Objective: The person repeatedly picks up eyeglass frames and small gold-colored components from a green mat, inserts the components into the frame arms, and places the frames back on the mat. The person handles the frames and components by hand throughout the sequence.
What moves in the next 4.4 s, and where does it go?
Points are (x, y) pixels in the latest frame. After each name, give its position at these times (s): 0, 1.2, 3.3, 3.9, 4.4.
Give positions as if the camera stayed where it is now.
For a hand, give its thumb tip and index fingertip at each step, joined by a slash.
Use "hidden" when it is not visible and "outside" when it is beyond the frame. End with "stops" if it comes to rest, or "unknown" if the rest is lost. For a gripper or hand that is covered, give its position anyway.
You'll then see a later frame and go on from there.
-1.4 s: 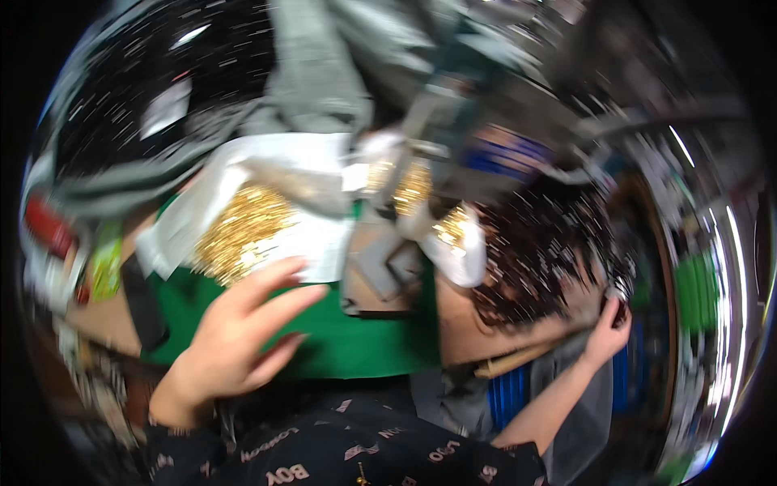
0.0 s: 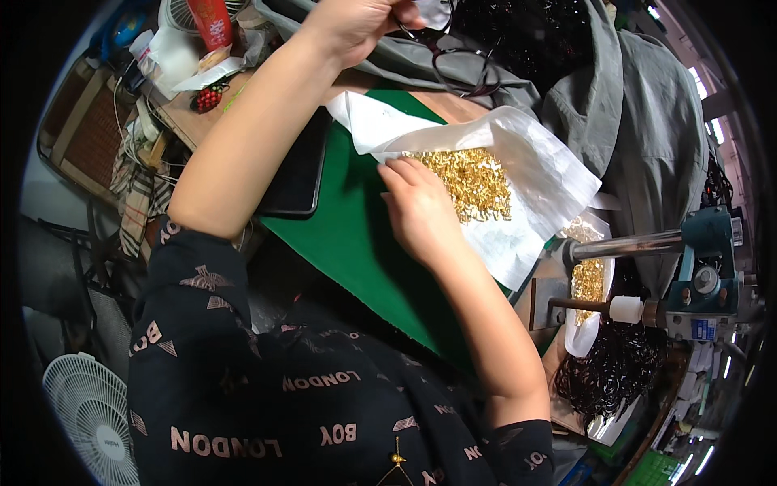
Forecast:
dark red tortoiseshell eyeglass frame: (454, 58) (379, 190) (562, 306) (407, 269) (503, 310)
left hand: outside (403, 274)/(427, 184) (572, 277)/(586, 244) (444, 307)/(458, 276) (498, 353)/(542, 305)
right hand: (392, 195)/(389, 170) (431, 224)/(439, 219) unknown

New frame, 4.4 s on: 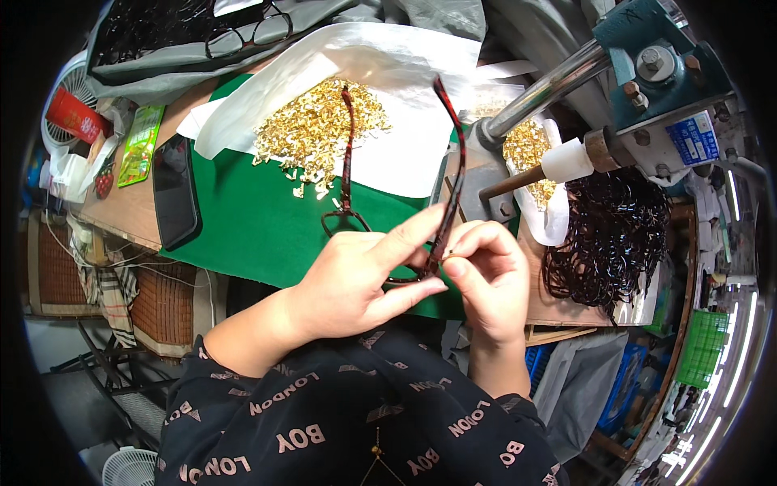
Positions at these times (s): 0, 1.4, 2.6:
dark red tortoiseshell eyeglass frame: (391, 231) (521, 163) hidden
metal press lever: (745, 168) (748, 197) (755, 180)
left hand: (421, 283)/(439, 205) (581, 197)/(572, 137) (226, 23)/(231, 17)

